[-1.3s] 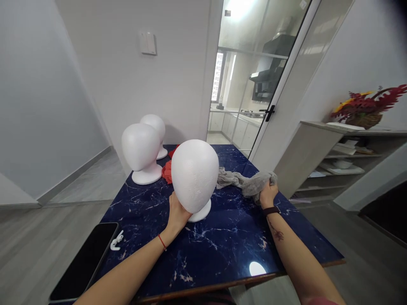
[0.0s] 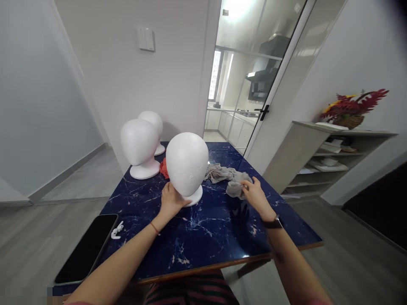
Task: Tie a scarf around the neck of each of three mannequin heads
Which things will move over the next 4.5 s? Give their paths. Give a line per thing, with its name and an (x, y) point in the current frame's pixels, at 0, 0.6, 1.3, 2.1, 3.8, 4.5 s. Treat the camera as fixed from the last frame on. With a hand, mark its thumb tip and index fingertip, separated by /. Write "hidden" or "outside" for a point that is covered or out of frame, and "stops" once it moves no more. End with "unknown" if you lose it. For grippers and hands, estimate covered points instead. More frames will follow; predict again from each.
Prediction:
grey scarf: (230, 180) (235, 200) (226, 190) (249, 207) (215, 166) (203, 215)
left hand: (186, 203)/(175, 185) (215, 240)/(219, 233) (166, 209)/(168, 215) (171, 269)/(162, 275) (145, 163)/(149, 153) (181, 202)/(187, 197)
right hand: (247, 185)/(242, 182) (208, 232)/(205, 228) (257, 180)/(258, 181) (339, 158)/(340, 160) (216, 134)/(217, 139) (190, 209)/(189, 202)

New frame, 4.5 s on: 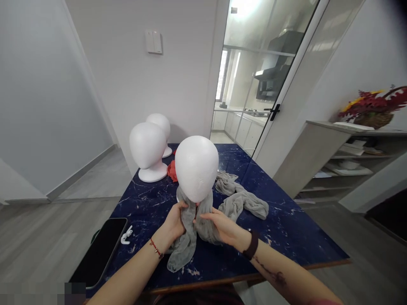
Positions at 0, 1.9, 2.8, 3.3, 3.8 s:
grey scarf: (213, 222) (199, 225) (254, 207) (175, 174) (204, 202)
right hand: (200, 216)/(198, 208) (193, 210)/(182, 208) unknown

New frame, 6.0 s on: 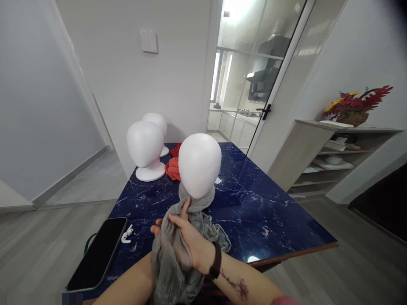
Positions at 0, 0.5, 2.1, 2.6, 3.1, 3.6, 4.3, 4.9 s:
grey scarf: (194, 234) (201, 234) (202, 218) (200, 218) (193, 223) (193, 222) (197, 221) (199, 212)

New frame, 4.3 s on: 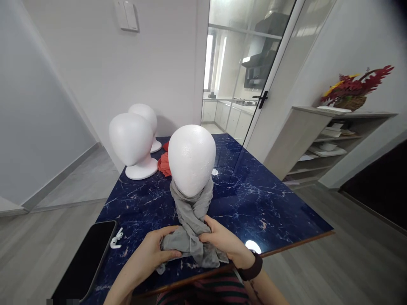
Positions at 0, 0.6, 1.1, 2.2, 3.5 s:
grey scarf: (191, 220) (193, 211) (194, 212) (192, 208) (194, 216)
left hand: (182, 250)/(185, 228) (194, 218)/(191, 201) (183, 223)/(192, 206) (185, 212)/(179, 206) (187, 214)/(184, 211)
right hand: (202, 239)/(189, 219) (199, 240)/(188, 225) (198, 236)/(189, 216) (193, 216)/(191, 199) (203, 212)/(197, 207)

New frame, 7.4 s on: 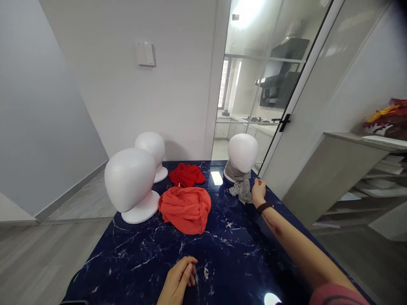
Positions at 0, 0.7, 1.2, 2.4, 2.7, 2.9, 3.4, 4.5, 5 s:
white foam mannequin head: (132, 183) (132, 183) (132, 183) (132, 182) (133, 181) (135, 180) (177, 218) (174, 233) (174, 233)
coral orange scarf: (186, 208) (186, 208) (186, 208) (194, 213) (213, 226) (219, 223) (230, 218) (252, 238) (309, 274)
left hand: (190, 263)/(198, 264) outside outside (144, 211)/(132, 201) (145, 204)/(138, 200) (154, 204)/(143, 198) (187, 246)/(166, 226) outside/(167, 277) outside
right hand: (253, 180)/(252, 182) outside outside (201, 219)/(196, 212) (221, 241)/(213, 231) (229, 235)/(223, 225) (234, 231)/(233, 224) (284, 236)/(273, 226) unknown

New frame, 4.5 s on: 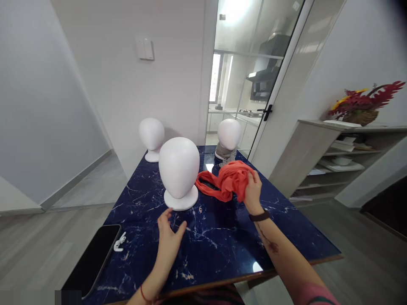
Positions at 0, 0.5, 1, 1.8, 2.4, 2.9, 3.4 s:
coral orange scarf: (230, 180) (259, 188) (254, 191) (198, 219) (223, 124) (209, 174) (199, 213)
left hand: (184, 217)/(174, 206) (232, 232)/(227, 216) (188, 220)/(185, 215) (145, 198)/(152, 190) (137, 159)/(138, 162) unknown

